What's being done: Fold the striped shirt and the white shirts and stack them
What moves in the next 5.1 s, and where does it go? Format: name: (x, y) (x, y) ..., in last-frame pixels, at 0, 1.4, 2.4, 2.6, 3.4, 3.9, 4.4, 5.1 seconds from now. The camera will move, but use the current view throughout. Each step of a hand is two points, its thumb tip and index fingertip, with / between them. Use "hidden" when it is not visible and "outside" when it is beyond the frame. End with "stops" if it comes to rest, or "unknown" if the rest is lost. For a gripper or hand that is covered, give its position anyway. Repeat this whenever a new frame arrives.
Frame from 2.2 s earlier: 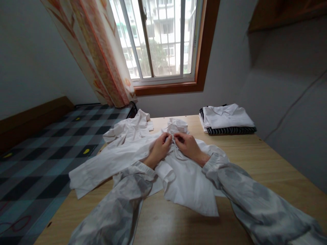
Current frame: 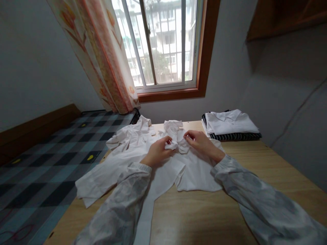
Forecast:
left hand: (176, 149)/(172, 147) (177, 141)/(176, 147) (178, 142)/(172, 150) (177, 142)/(174, 150) (178, 144)/(175, 148) (178, 144)/(174, 149) (178, 145)/(176, 149) (180, 146)/(178, 148)
right hand: (186, 138)/(184, 139) (176, 144)/(179, 146) (174, 146)/(179, 144) (174, 146)/(179, 145) (178, 148)/(179, 149) (177, 147)/(179, 150) (179, 148)/(180, 153) (179, 148)/(180, 152)

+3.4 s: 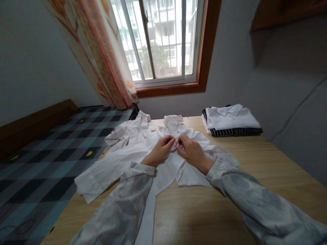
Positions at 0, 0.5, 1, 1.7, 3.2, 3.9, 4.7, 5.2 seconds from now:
white button-up shirt: (174, 155) (174, 155) (175, 156) (175, 156) (174, 146) (176, 136) (179, 136) (180, 135)
off-white shirt: (130, 132) (130, 132) (130, 132) (130, 132) (130, 132) (130, 132) (127, 131) (123, 136)
left hand: (178, 140)/(175, 144) (178, 139)/(174, 144) (178, 140)/(176, 144) (180, 142)/(178, 144) (156, 153)/(157, 150) (167, 135)/(164, 133) (147, 139)/(146, 136) (141, 144)/(135, 145)

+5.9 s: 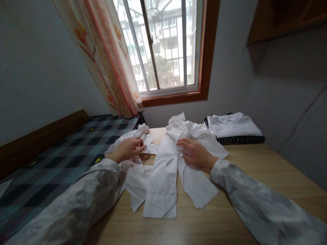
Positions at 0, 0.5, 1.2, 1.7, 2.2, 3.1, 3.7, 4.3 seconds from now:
white button-up shirt: (181, 142) (187, 142) (183, 144) (184, 146) stops
left hand: (146, 146)/(142, 149) (182, 144)/(179, 143) (180, 142)/(178, 141) (182, 144)/(180, 148) (184, 146)/(175, 152) (184, 147)/(175, 153) (183, 146)/(176, 152) (185, 146)/(180, 151)
right hand: (185, 153)/(177, 147) (199, 140)/(199, 140) (188, 142)/(188, 144) (186, 145)/(188, 143) (186, 147)/(184, 147) stops

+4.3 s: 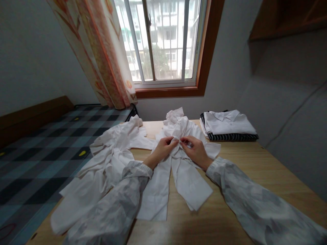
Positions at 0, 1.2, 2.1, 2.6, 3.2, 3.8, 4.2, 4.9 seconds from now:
left hand: (181, 141)/(174, 147) (179, 140)/(176, 145) (183, 155)/(182, 139) (180, 146)/(178, 129) (177, 139)/(175, 138) (171, 135)/(168, 140) (178, 140)/(171, 146) (181, 142)/(177, 147)
right hand: (180, 143)/(179, 142) (180, 141)/(179, 142) (186, 147)/(189, 150) (186, 149)/(182, 147) (183, 139)/(179, 140) (193, 133)/(192, 136) (180, 145)/(183, 148) (181, 145)/(183, 146)

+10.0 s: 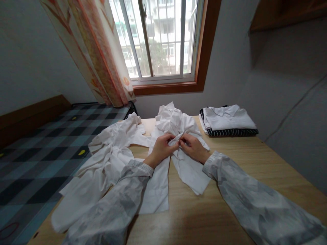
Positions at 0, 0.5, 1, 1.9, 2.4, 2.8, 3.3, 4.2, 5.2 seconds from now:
white button-up shirt: (178, 137) (178, 138) (178, 138) (177, 137) (179, 136) (181, 136) (180, 136) (181, 145) (182, 146)
left hand: (179, 142)/(178, 141) (178, 141)/(178, 142) (178, 138)/(178, 140) (180, 142)/(177, 133) (181, 149)/(176, 155) (181, 145)/(181, 133) (182, 144)/(181, 129) (179, 143)/(174, 147) (177, 143)/(173, 142)
right hand: (180, 142)/(180, 144) (179, 141)/(179, 143) (180, 139)/(181, 142) (190, 135)/(192, 136) (193, 139)/(198, 149) (186, 146)/(194, 153) (184, 150)/(185, 153) (189, 140)/(187, 138) (188, 142)/(191, 143)

